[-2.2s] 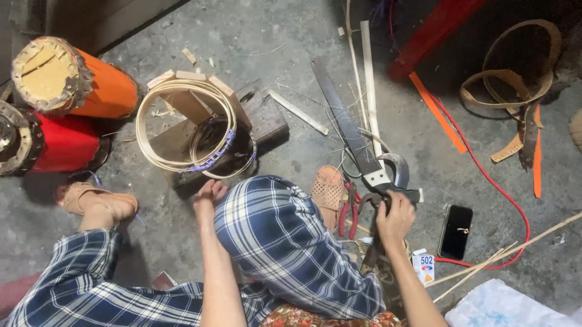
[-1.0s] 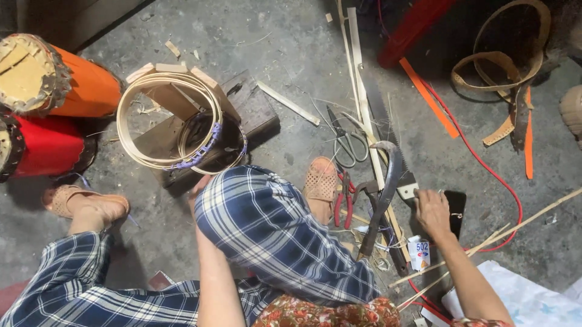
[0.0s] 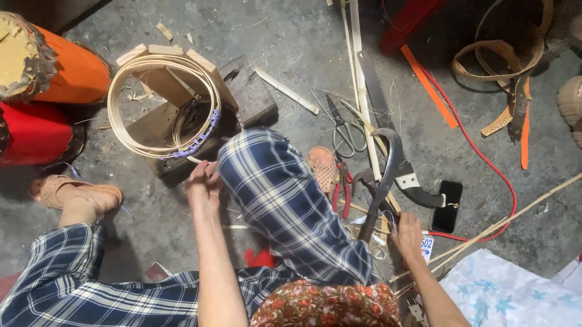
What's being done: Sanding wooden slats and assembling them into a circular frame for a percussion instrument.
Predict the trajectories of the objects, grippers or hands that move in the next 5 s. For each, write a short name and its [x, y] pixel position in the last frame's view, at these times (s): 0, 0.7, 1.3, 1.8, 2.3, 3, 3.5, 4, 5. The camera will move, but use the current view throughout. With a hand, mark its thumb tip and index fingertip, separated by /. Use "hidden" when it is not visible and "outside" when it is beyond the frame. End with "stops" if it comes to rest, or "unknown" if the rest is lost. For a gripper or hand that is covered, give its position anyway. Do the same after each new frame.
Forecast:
maroon sandpaper piece: [158, 272] [158, 272] [158, 272] [158, 272] [158, 272] [158, 272] [158, 272] [158, 272] [213, 206]
left hand: [201, 163]/[203, 162] [166, 181]/[167, 175] [175, 186]/[178, 183] [188, 189]/[187, 178] [105, 220]/[107, 204] [153, 287]/[140, 262] outside [248, 226]/[250, 226] [241, 192]/[231, 189]
right hand: [391, 224]/[399, 217] [368, 177]/[364, 165] [358, 114]/[354, 100] [394, 95]/[394, 85] [355, 127]/[330, 106] [342, 113]/[327, 95] [363, 133]/[343, 107] [351, 143]/[332, 116] [268, 199]/[261, 139]

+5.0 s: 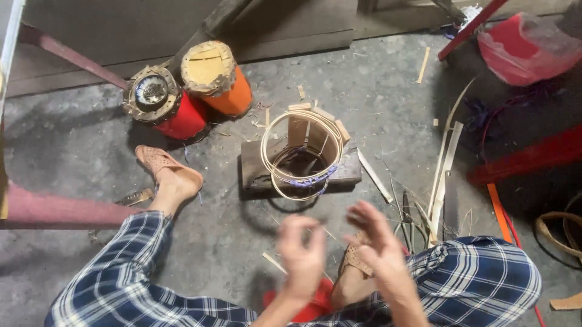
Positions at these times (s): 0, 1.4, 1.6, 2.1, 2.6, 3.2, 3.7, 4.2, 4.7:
drum frame of wooden slats and bamboo hoops: [303, 150] [299, 144] [298, 154] [294, 147] [288, 148] [293, 146] [289, 157] stops
maroon sandpaper piece: [309, 231] [360, 208] [352, 210] [334, 212] [333, 209] [345, 195] [297, 175] [328, 145] [299, 173]
left hand: [321, 232]/[318, 226] [330, 114]/[295, 127] [341, 116]/[305, 128] [345, 119]/[318, 123] [334, 124]/[318, 123] [281, 145]/[273, 133] [274, 189]/[261, 164] [267, 198]/[253, 167] [265, 201]/[255, 173]
right hand: [355, 248]/[357, 201] [361, 213]/[372, 204] [351, 218]/[360, 209] [333, 220]/[337, 211] [335, 216]/[341, 208] [347, 206]/[357, 191] [307, 198]/[289, 185] [338, 169]/[317, 153] [326, 192]/[304, 181]

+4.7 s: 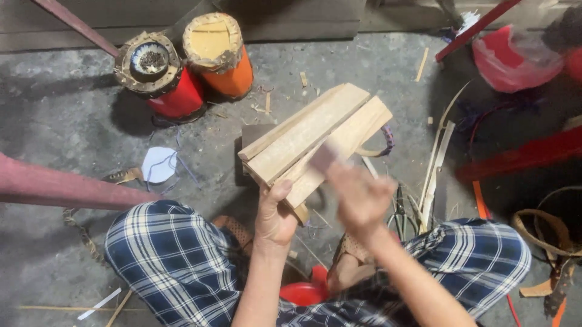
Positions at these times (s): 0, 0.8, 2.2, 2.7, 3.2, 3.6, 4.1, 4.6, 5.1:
drum frame of wooden slats and bamboo hoops: [314, 142] [320, 145] [317, 148] [316, 151] [317, 149] [299, 156] [297, 151] [290, 149] [292, 147]
maroon sandpaper piece: [325, 158] [385, 120] [382, 109] [324, 149] [338, 141] [324, 152] [297, 179] [293, 169] [290, 190]
left hand: [290, 186]/[273, 156] [307, 194]/[285, 160] [316, 207]/[289, 163] [316, 201]/[294, 164] [313, 200]/[294, 164] [283, 180]/[290, 160] [272, 179]/[292, 162] [273, 183]/[289, 169] [256, 182]/[284, 164]
right hand: [354, 178]/[340, 165] [395, 145]/[384, 123] [394, 131]/[384, 110] [344, 170]/[324, 155] [365, 160]/[342, 145] [341, 176]/[324, 155] [315, 200]/[303, 186] [313, 198]/[301, 169] [308, 219]/[297, 193]

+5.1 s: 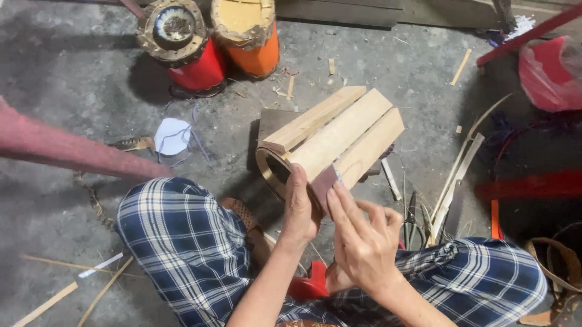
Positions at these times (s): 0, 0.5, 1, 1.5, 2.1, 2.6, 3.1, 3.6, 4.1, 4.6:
drum frame of wooden slats and bamboo hoops: [332, 141] [336, 144] [341, 142] [342, 147] [340, 142] [358, 138] [357, 143] [355, 145] [346, 145] [345, 144]
maroon sandpaper piece: [326, 184] [327, 171] [328, 186] [356, 160] [348, 165] [328, 197] [424, 132] [436, 121] [383, 147] [415, 114]
left hand: [291, 171]/[318, 156] [302, 173]/[326, 157] [297, 163]/[318, 154] [288, 163]/[308, 152] [301, 165]/[308, 157] [304, 166]/[311, 159] [309, 171]/[310, 159] [310, 176]/[310, 162] [310, 183]/[309, 156] [314, 186]/[308, 156]
right hand: [338, 216]/[333, 189] [342, 200]/[334, 173] [347, 219]/[331, 194] [379, 186]/[363, 161] [359, 190]/[345, 178] [355, 211]/[336, 199] [431, 165]/[415, 142] [431, 158]/[427, 129] [393, 160]/[396, 145] [409, 150]/[417, 121]

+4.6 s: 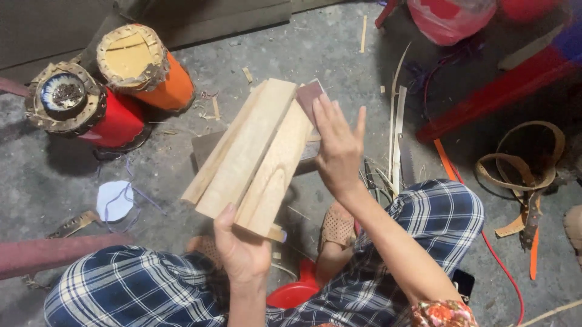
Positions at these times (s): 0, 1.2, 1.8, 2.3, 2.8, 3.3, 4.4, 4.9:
maroon sandpaper piece: [311, 100] [288, 152] [319, 102] [354, 96] [334, 125] [329, 123] [323, 127] [312, 127]
left hand: [231, 210]/[228, 178] [235, 209]/[233, 180] [236, 210]/[235, 181] [235, 211]/[229, 180] [247, 219]/[229, 180] [237, 217]/[228, 183] [248, 213]/[233, 180] [252, 210]/[233, 182]
right hand: [323, 134]/[312, 107] [307, 166]/[298, 147] [325, 141]/[319, 108] [360, 129]/[362, 96] [346, 136]/[347, 113] [326, 149]/[343, 115] [330, 149]/[330, 126] [322, 151]/[316, 122]

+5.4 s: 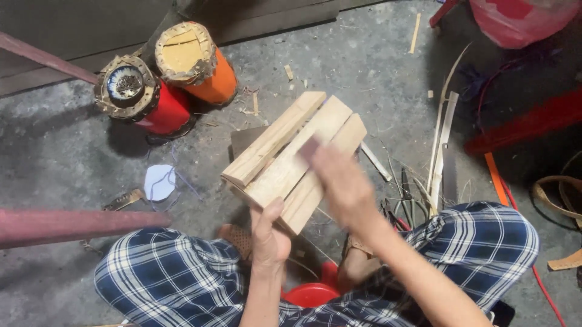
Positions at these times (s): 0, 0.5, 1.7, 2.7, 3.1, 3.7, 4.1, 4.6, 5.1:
drum frame of wooden slats and bamboo hoops: [295, 156] [296, 154] [288, 160] [284, 156] [284, 155] [281, 155] [282, 154] [291, 154] [288, 151]
maroon sandpaper piece: [311, 151] [321, 149] [333, 130] [307, 157] [291, 189] [326, 145] [323, 148] [337, 127] [281, 209]
left hand: [286, 204]/[265, 175] [281, 206]/[262, 174] [266, 186]/[257, 170] [259, 185]/[260, 174] [259, 185]/[258, 173] [247, 193]/[249, 180] [249, 194]/[247, 179] [260, 197]/[259, 179] [255, 196]/[259, 178]
right hand: [330, 177]/[313, 150] [335, 183]/[314, 151] [341, 160]/[328, 137] [323, 179]/[310, 158] [307, 207]/[291, 188] [340, 162]/[332, 140] [338, 165]/[328, 146] [346, 156]/[333, 135] [297, 215]/[288, 201]

